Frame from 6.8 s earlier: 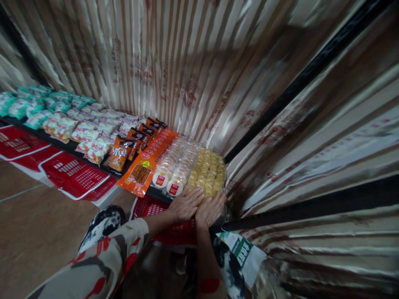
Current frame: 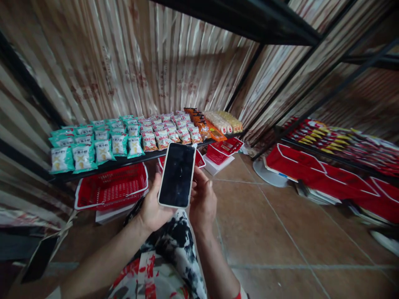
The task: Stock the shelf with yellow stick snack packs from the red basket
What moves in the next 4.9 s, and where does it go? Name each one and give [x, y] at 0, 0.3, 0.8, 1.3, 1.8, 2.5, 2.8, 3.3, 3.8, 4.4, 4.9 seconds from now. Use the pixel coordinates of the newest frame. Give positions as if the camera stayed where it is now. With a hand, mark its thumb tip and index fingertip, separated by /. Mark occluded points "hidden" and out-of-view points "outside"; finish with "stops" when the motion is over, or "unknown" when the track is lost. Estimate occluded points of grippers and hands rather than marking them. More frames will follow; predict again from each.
smartphone in a pale case: [177, 175] [178, 173] [182, 176] [190, 181] [192, 181] [188, 179] [189, 179] [199, 182] [223, 202] [302, 278] outside
left hand: [160, 172]/[187, 176] [161, 169]/[187, 172] [169, 174]/[190, 176] [173, 174]/[198, 178] [177, 175]/[201, 178] [172, 173]/[194, 174] [173, 174]/[194, 176] [183, 176]/[204, 178] [206, 191]/[233, 204] [270, 244]/[328, 296] [297, 280]/outside
right hand: [208, 182]/[194, 169] [206, 183]/[193, 169] [209, 185]/[197, 175] [225, 190]/[217, 177] [245, 201]/[217, 184] [219, 209]/[193, 188] [223, 209]/[197, 188] [239, 215]/[209, 191] [288, 265]/[242, 218] unknown

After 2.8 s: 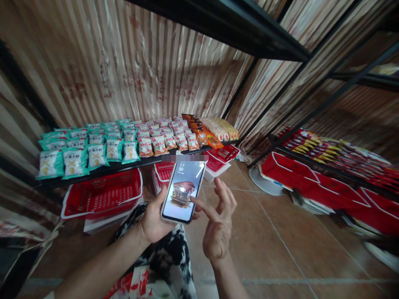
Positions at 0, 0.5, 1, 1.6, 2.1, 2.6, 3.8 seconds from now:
smartphone in a pale case: [184, 190] [195, 194] [220, 216] outside outside outside outside
left hand: [167, 184]/[189, 186] [178, 186]/[200, 190] [202, 203]/[229, 218] [269, 265]/outside outside [280, 278]/outside [274, 269]/outside
right hand: [219, 226]/[192, 200] [236, 233]/[205, 203] [290, 294]/[239, 235] unknown

